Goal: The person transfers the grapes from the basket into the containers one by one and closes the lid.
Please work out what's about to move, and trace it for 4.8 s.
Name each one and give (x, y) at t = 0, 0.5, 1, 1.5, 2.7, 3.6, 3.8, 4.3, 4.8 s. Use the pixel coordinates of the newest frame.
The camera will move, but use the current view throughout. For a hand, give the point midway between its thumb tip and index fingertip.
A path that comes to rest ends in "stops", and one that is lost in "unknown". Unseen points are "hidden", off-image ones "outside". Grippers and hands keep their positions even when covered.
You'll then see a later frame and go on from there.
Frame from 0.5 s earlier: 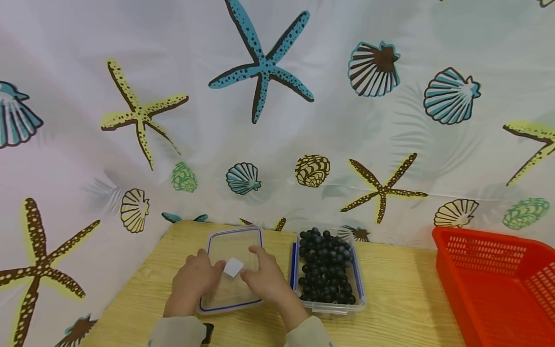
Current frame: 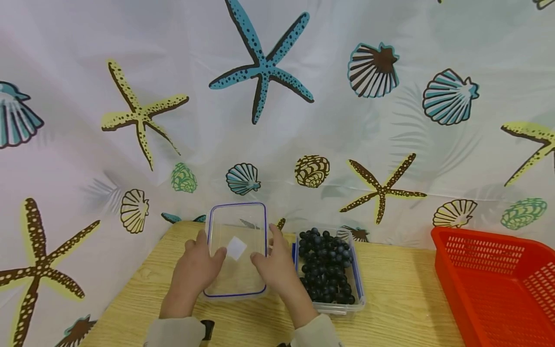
clear plastic lid with blue seal: (236, 250) (239, 233) (253, 217) (266, 202) (278, 207) (328, 256) (325, 258) (325, 263) (326, 263)
left hand: (205, 233) (204, 218) (215, 210) (224, 207) (240, 212) (295, 249) (294, 251) (295, 256) (294, 249)
right hand: (249, 231) (257, 222) (271, 212) (283, 205) (291, 205) (330, 250) stops

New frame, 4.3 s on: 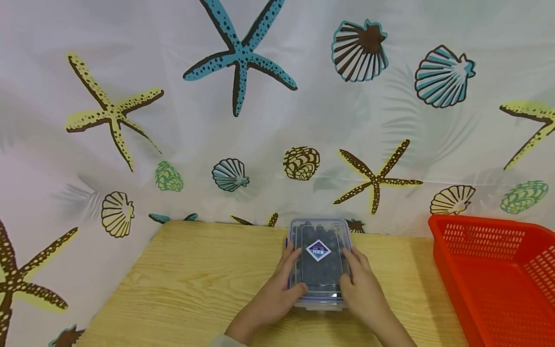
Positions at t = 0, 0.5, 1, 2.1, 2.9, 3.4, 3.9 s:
left hand: (287, 253) (286, 246) stops
right hand: (323, 250) (322, 248) (327, 243) (330, 240) stops

